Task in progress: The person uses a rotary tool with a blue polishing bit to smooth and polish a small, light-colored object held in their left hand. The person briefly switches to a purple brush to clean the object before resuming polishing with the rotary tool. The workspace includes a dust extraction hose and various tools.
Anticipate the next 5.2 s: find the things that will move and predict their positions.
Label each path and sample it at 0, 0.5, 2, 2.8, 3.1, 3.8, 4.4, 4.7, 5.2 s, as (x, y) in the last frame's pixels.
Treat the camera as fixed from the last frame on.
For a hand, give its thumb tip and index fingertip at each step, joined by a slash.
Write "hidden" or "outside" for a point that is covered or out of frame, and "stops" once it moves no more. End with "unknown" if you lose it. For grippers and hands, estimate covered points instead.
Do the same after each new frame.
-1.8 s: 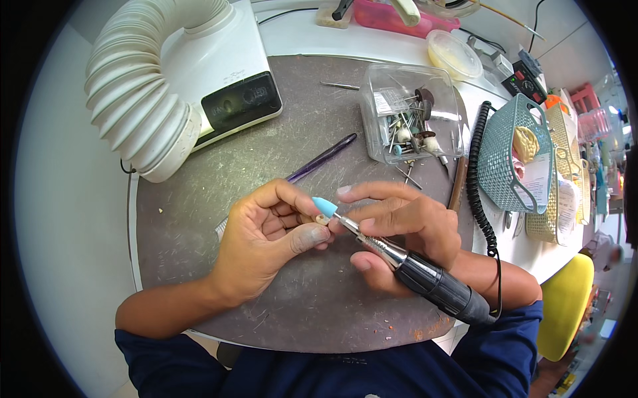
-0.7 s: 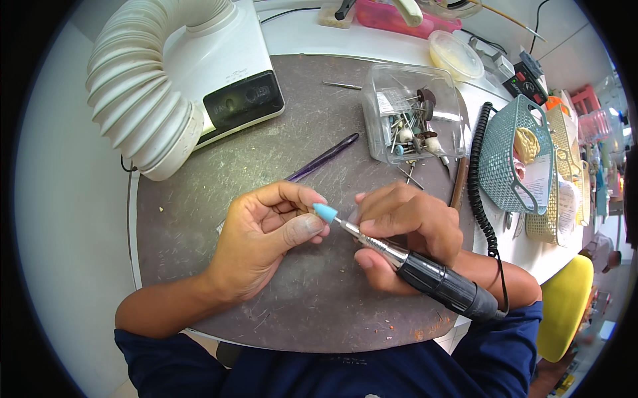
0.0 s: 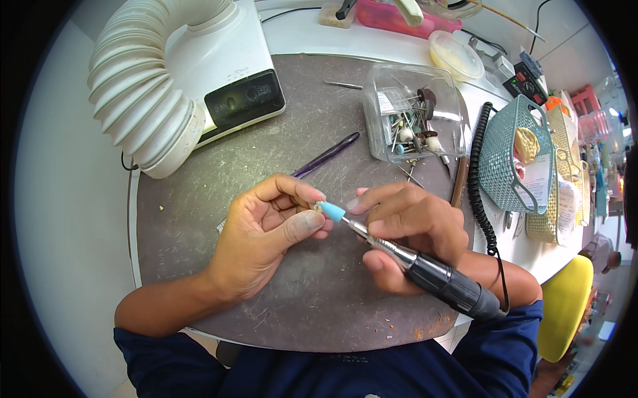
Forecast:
black and silver rotary tool with blue bit: (420, 268) (407, 287) (417, 265) (416, 265) (416, 263) (415, 262) (410, 264) (408, 261) (415, 256)
left hand: (318, 219)/(315, 195) (322, 232)/(325, 209) (320, 221)/(319, 201) (314, 216)/(311, 198) (313, 214)/(315, 197) (314, 218)/(317, 200) (318, 219)/(316, 204) (317, 220)/(315, 205) (317, 219)/(310, 202)
right hand: (357, 259)/(374, 227) (349, 271)/(362, 251) (358, 250)/(372, 227) (357, 248)/(377, 220) (356, 244)/(374, 217) (353, 250)/(378, 222) (351, 255)/(375, 221) (351, 254)/(375, 222) (354, 247)/(381, 211)

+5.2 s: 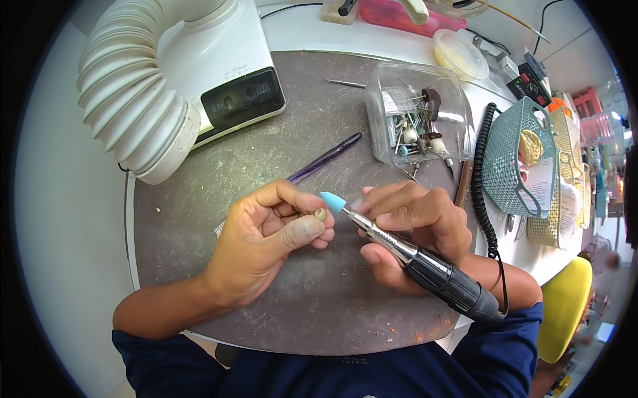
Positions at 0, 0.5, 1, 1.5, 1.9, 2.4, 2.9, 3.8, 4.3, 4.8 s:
black and silver rotary tool with blue bit: (419, 264) (425, 262) (454, 330) (413, 395) (406, 385) (410, 386) (409, 388) (414, 381) stops
small ivory dental crown: (320, 214) (330, 229) (339, 303) (351, 337) (353, 340) (357, 346) (359, 344) (362, 341) hidden hidden
left hand: (320, 224)/(312, 207) (322, 233)/(320, 221) (336, 312)/(322, 299) (353, 341)/(335, 338) (357, 344)/(337, 348) (362, 351)/(342, 354) (368, 349)/(346, 351) stops
right hand: (357, 253)/(386, 218) (369, 242)/(387, 218) (398, 317)/(416, 289) (367, 384)/(413, 378) (357, 369)/(397, 359) (364, 372)/(397, 360) (364, 376)/(394, 365) (371, 370)/(399, 357) (368, 372)/(394, 360) (367, 373)/(400, 363)

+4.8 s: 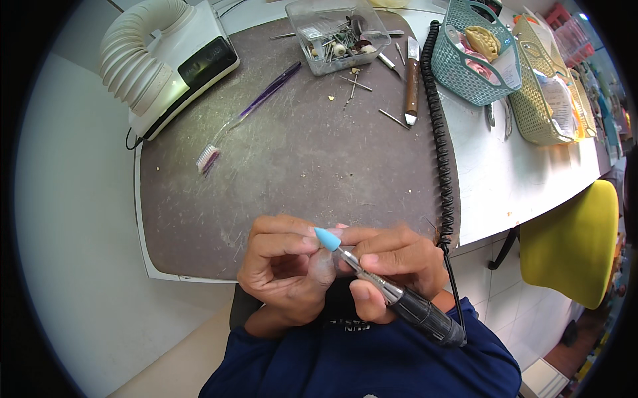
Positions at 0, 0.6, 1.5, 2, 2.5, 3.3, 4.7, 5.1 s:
left hand: (336, 252)/(309, 245) (338, 249)/(312, 240) (347, 247)/(325, 243) (349, 245)/(326, 247) (347, 246)/(322, 249) (343, 249)/(320, 251) (317, 236)/(298, 232) (321, 240)/(298, 240)
right hand: (338, 283)/(366, 257) (347, 288)/(370, 259) (357, 286)/(374, 257) (356, 284)/(377, 256) (351, 286)/(371, 257) (349, 282)/(368, 252) (344, 280)/(377, 247) (334, 273)/(364, 246)

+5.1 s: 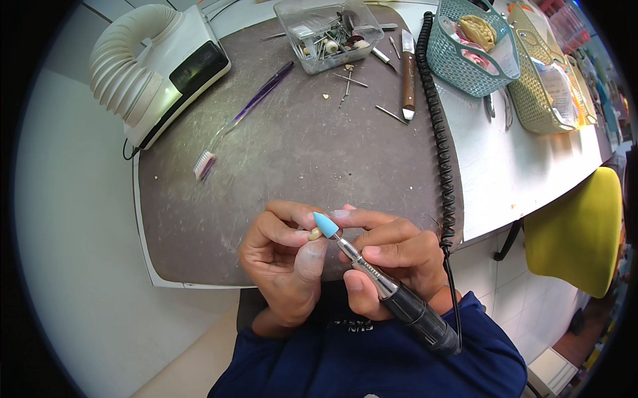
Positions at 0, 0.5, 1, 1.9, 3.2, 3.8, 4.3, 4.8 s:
black and silver rotary tool with blue bit: (395, 296) (385, 301) (388, 299) (385, 297) (382, 95) (358, 109) (358, 133) (360, 129)
small ivory dental crown: (314, 234) (314, 235) (315, 236) (307, 224) (270, 103) (276, 124) (279, 121) (272, 121)
left hand: (321, 244)/(298, 244) (322, 245)/(300, 246) (322, 246)/(301, 245) (310, 234)/(298, 240) (268, 111)/(270, 106) (271, 128)/(275, 118) stops
right hand: (336, 276)/(365, 248) (329, 283)/(358, 256) (331, 281)/(362, 252) (330, 277)/(359, 251) (326, 96)/(337, 83) (315, 131)/(320, 89) (311, 143)/(316, 110) (318, 144)/(317, 104)

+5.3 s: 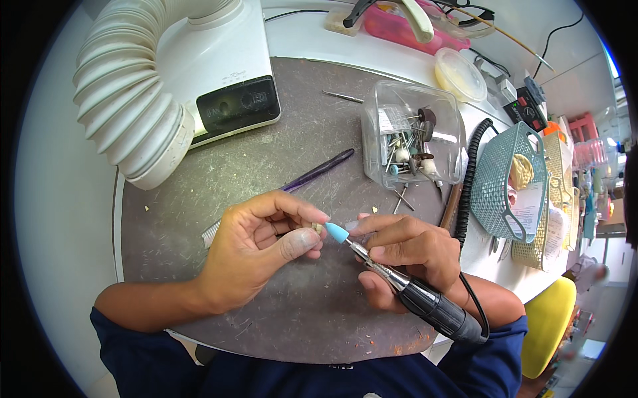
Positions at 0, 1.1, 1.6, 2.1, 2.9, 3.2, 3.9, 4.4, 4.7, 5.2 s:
black and silver rotary tool with blue bit: (409, 289) (394, 297) (402, 304) (388, 321) (404, 297) (395, 303) (397, 300) (408, 292) (402, 294) (401, 295)
small ivory dental crown: (317, 228) hidden (323, 230) (333, 243) (322, 238) (326, 238) (319, 240) (323, 236) stops
left hand: (317, 239)/(319, 219) (317, 241)/(312, 226) (315, 237)/(318, 221) (322, 254)/(331, 233) (317, 247)/(325, 229) (320, 248)/(325, 232) (319, 250)/(326, 233) (317, 243)/(322, 228) stops
right hand: (355, 279)/(377, 249) (347, 277)/(364, 261) (352, 284)/(376, 268) (343, 298)/(359, 288) (354, 277)/(376, 264) (350, 283)/(367, 271) (352, 280)/(365, 267) (356, 274)/(379, 252) (353, 276)/(372, 260) (351, 279)/(367, 260)

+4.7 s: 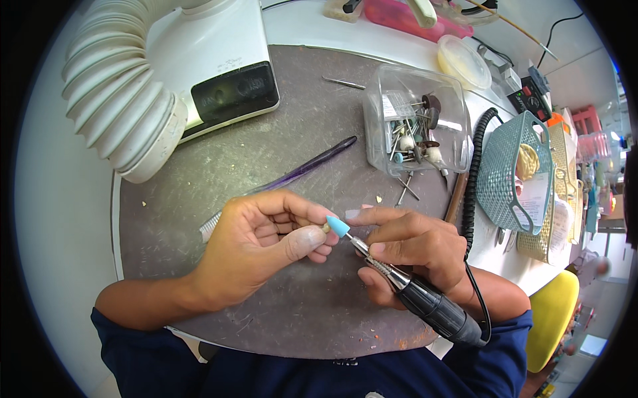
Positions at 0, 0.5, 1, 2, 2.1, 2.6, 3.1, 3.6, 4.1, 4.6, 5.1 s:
right hand: (357, 269)/(376, 252) (355, 272)/(372, 252) (359, 270)/(383, 245) (357, 278)/(377, 252) (362, 270)/(385, 239) (362, 273)/(387, 245) (357, 273)/(381, 247) (352, 276)/(367, 259) (354, 268)/(377, 246) (353, 268)/(370, 249) (354, 269)/(376, 246)

